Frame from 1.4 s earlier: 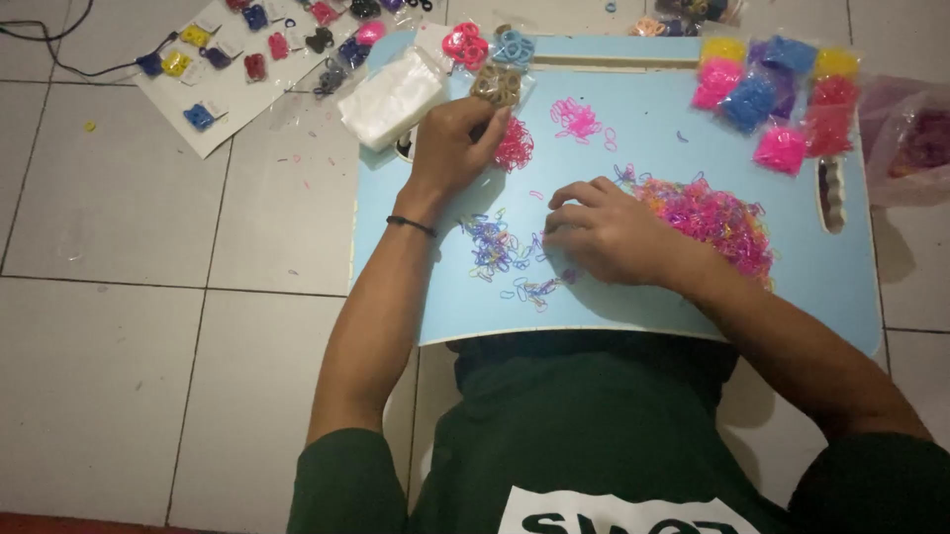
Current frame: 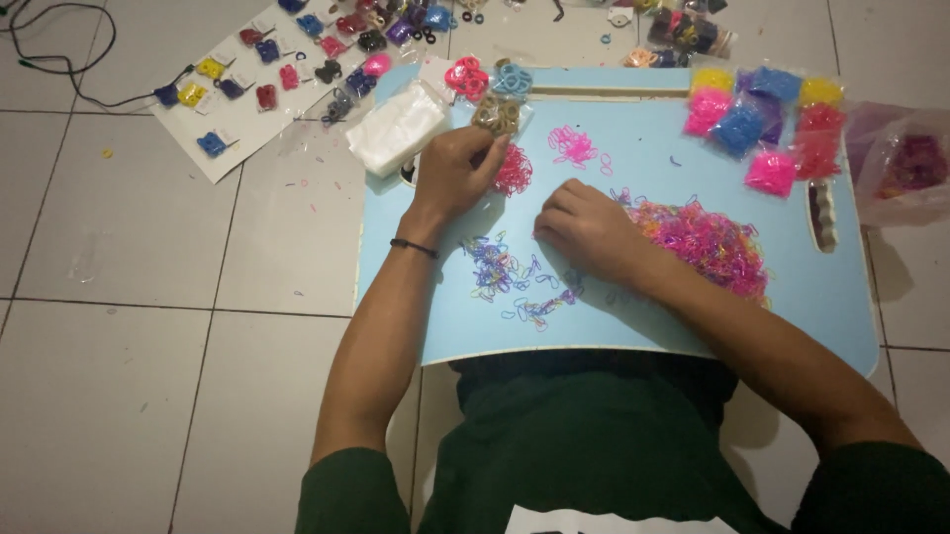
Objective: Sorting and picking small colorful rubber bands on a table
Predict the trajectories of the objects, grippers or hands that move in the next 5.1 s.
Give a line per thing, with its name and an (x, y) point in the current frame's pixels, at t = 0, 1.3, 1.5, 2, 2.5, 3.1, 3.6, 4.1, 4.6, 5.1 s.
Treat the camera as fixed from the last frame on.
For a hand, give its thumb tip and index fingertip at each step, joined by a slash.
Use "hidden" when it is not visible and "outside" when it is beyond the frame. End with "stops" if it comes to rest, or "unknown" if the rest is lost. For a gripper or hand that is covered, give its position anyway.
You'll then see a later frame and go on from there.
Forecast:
pink rubber band: hidden hidden hidden hidden (535, 212) (531, 217) (535, 221) (535, 221) (539, 219) (602, 143)
right hand: (536, 229)/(540, 228) (551, 224)/(521, 225) (556, 204)/(537, 205) (552, 214)/(531, 214) (555, 219)/(530, 221) (546, 236)/(534, 223) (563, 236)/(553, 225) (570, 184)/(556, 177) (540, 217)/(544, 219) (612, 152)/(606, 143)

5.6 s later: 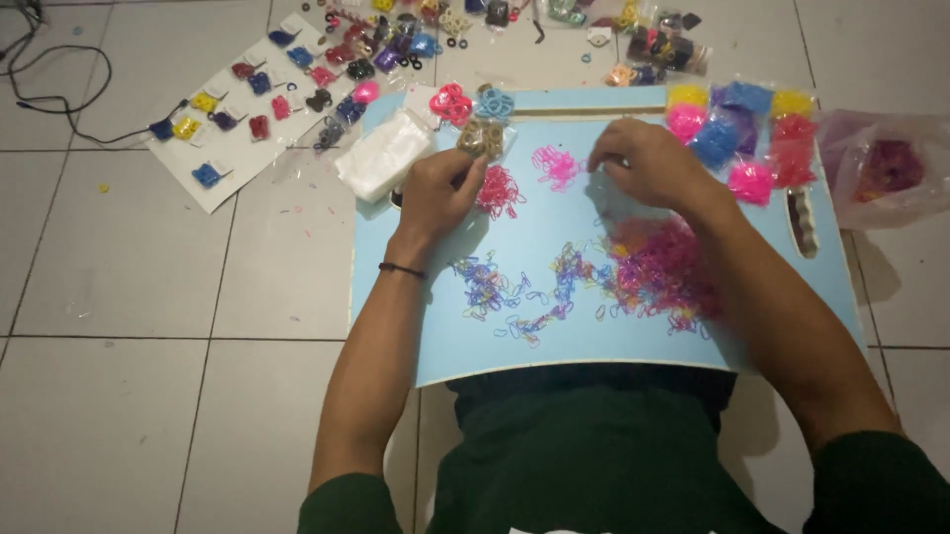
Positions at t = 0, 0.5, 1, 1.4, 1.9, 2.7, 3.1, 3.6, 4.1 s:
small cluster of blue and mixed rubber bands: (566, 283) (566, 283) (566, 283) (566, 283) (566, 283) (537, 309) (524, 320) (527, 304) (542, 311)
left hand: (484, 162)/(467, 187) (485, 163)/(470, 188) (481, 167)/(466, 191) (480, 171)/(467, 190) (484, 168)/(470, 188) (494, 285)/(511, 264) (479, 313)/(486, 276) (481, 311)/(483, 270) (495, 313)/(502, 288)
right hand: (608, 168)/(600, 171) (625, 206)/(613, 198) (608, 198)/(611, 193) (602, 159)/(597, 152) (574, 249)/(558, 234) (527, 330)/(505, 294) (528, 326)/(507, 289) (528, 310)/(514, 277) (541, 277)/(535, 249)

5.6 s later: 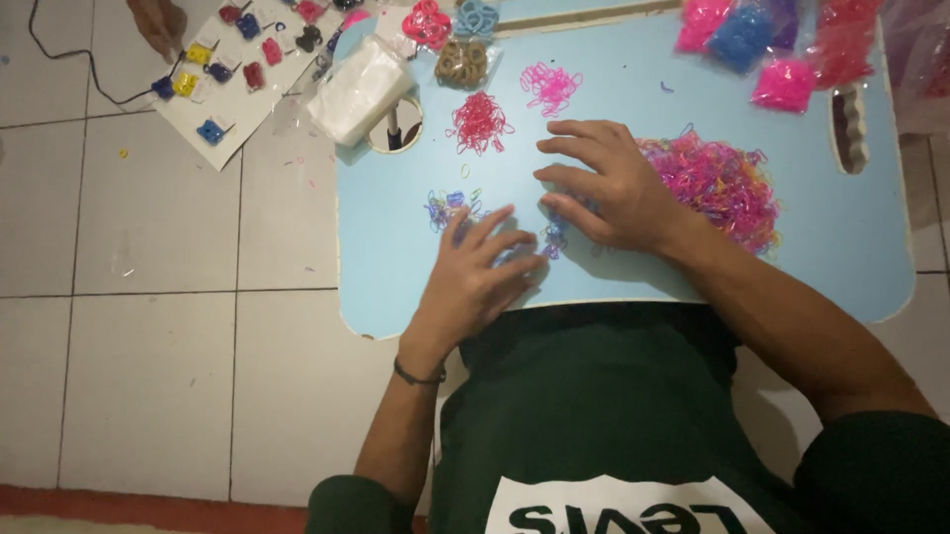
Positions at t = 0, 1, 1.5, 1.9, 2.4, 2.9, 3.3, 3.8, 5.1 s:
small pile of blue and purple rubber bands: (451, 212) (467, 232) stops
small cluster of blue and mixed rubber bands: (554, 234) (534, 241) (534, 241) (534, 241) (534, 241) (534, 241) (534, 241) (534, 241) (527, 226)
left hand: (532, 277)/(541, 261) (454, 69)/(456, 62) (457, 81)/(456, 75) (454, 78)/(454, 74) (454, 78)/(452, 72) (454, 84)/(452, 77) stops
right hand: (542, 198)/(535, 181) (549, 203)/(537, 188) (548, 196)/(537, 180) (549, 200)/(538, 185) (559, 181)/(549, 170) (562, 184)/(550, 177) (560, 181)/(547, 175) (698, 133)/(678, 91) (554, 239)/(532, 225)

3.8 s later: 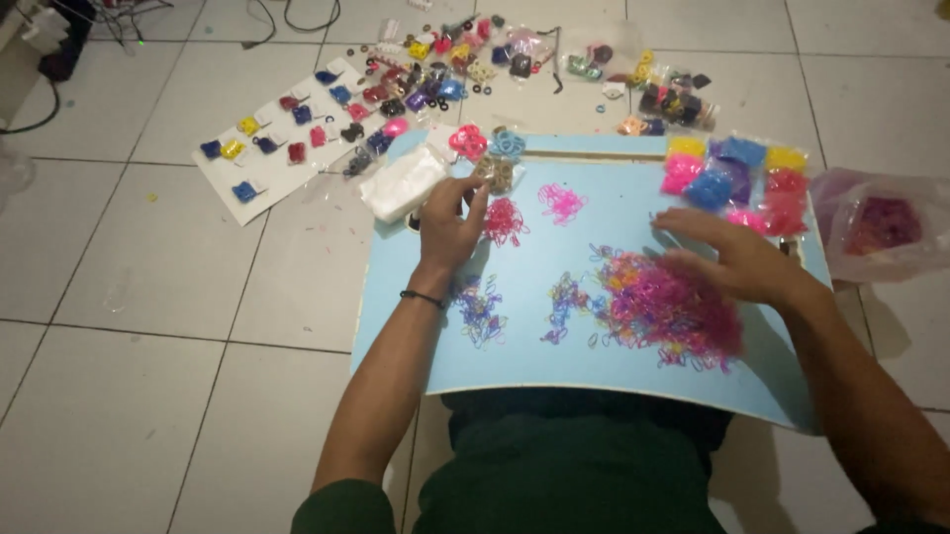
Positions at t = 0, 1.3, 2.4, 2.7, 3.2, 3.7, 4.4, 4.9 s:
small cluster of blue and mixed rubber bands: (564, 306) (542, 307) hidden hidden (562, 302) (537, 302) (551, 315) (561, 311)
right hand: (671, 257)/(654, 226) (553, 326)/(534, 312) (560, 326)/(554, 320) (545, 312)/(542, 307) (592, 259)/(587, 261) (543, 304)/(541, 294) (555, 305)/(552, 296) (549, 293)/(556, 294)

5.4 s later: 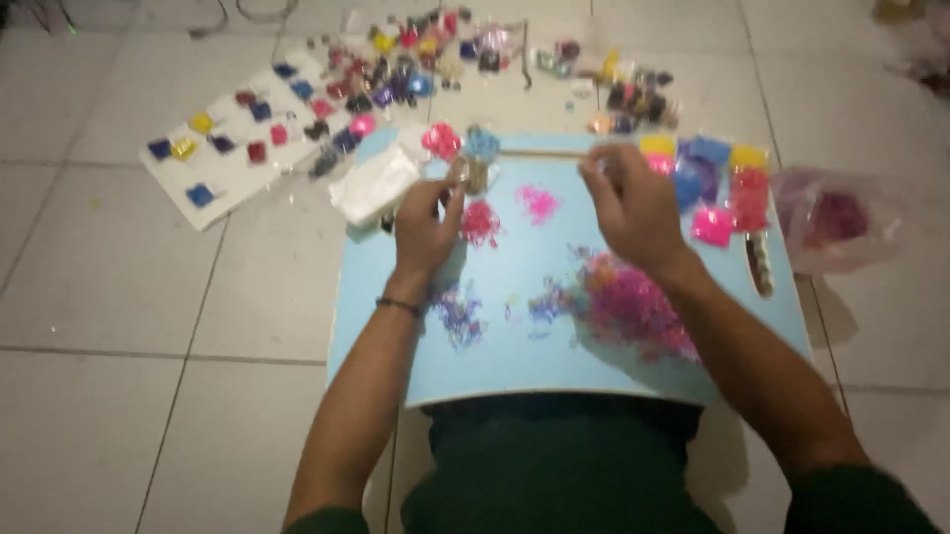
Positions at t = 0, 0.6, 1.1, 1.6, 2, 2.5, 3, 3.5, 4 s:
left hand: (466, 191)/(462, 185) (463, 197)/(462, 189) (472, 202)/(470, 197) (465, 201)/(464, 197) (466, 199)/(466, 195) (460, 203)/(460, 198) (471, 220)/(471, 210) (448, 321)/(452, 300) (428, 317)/(432, 296)
right hand: (593, 161)/(591, 160) (675, 185)/(674, 181) (691, 211)/(687, 226) (665, 219)/(685, 258) (657, 217)/(677, 255) (657, 213)/(667, 239) (653, 221)/(661, 245) (665, 199)/(682, 225) (667, 209)/(675, 234)

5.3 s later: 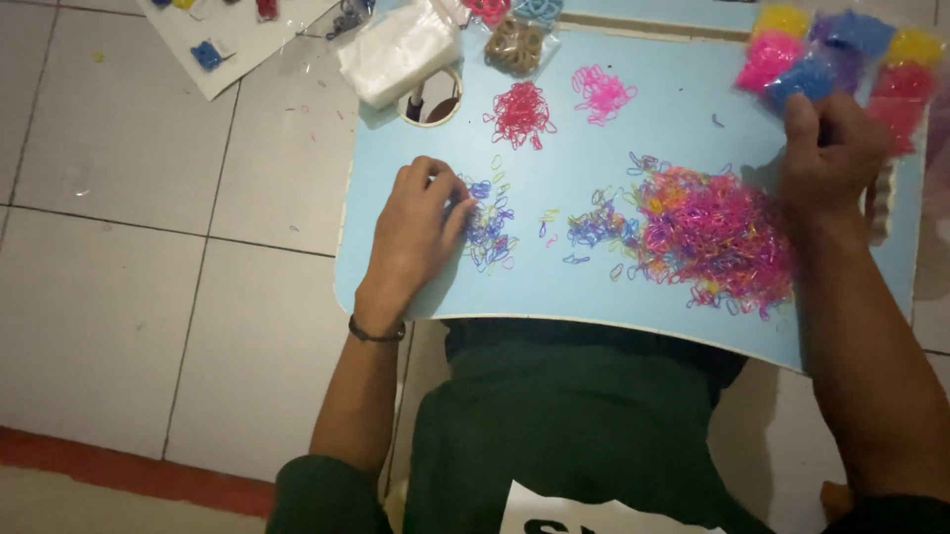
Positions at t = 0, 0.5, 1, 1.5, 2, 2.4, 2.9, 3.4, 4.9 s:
small pile of blue and purple rubber bands: (487, 223) (492, 210) (486, 208) (493, 205) (475, 194) (475, 194) hidden hidden hidden
left hand: (468, 207)/(461, 198) (481, 230)/(486, 212) (482, 227)/(482, 215) (485, 218)/(478, 209) (552, 237)/(557, 225) (552, 222)/(551, 212) (535, 225)/(551, 216) (528, 213)/(533, 207) (562, 164)/(593, 153)
right hand: (799, 98)/(803, 139) (797, 90)/(797, 126) (795, 94)/(801, 133) (779, 100)/(782, 135) (777, 99)/(783, 134) (770, 101)/(775, 140) stops

